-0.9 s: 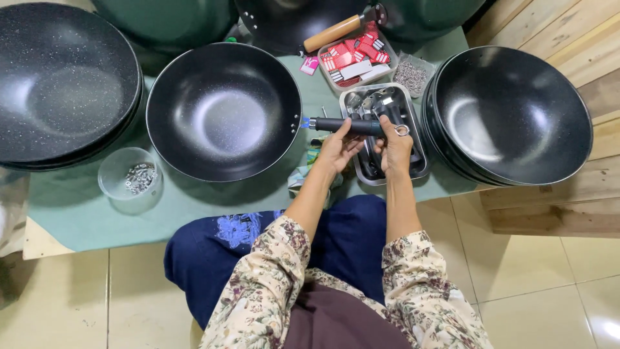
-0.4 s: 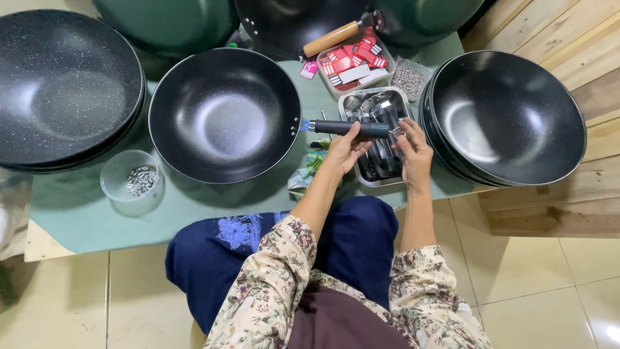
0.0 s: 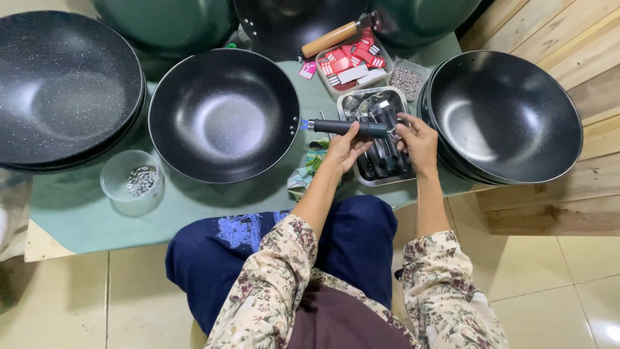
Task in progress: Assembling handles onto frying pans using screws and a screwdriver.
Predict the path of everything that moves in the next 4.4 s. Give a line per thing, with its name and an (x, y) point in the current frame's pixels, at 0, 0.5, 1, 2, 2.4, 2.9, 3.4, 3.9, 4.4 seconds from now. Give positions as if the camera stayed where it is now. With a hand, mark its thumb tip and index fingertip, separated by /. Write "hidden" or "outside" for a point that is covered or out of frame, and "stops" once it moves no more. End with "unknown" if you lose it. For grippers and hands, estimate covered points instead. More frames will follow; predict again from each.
right hand: (396, 126)/(398, 115) (398, 125)/(394, 126) (389, 134)/(393, 127) (390, 122)/(390, 134) (389, 128)/(390, 117) (388, 127)/(391, 131) (387, 129)/(387, 121) (388, 125)/(396, 112) (383, 135)/(385, 120)

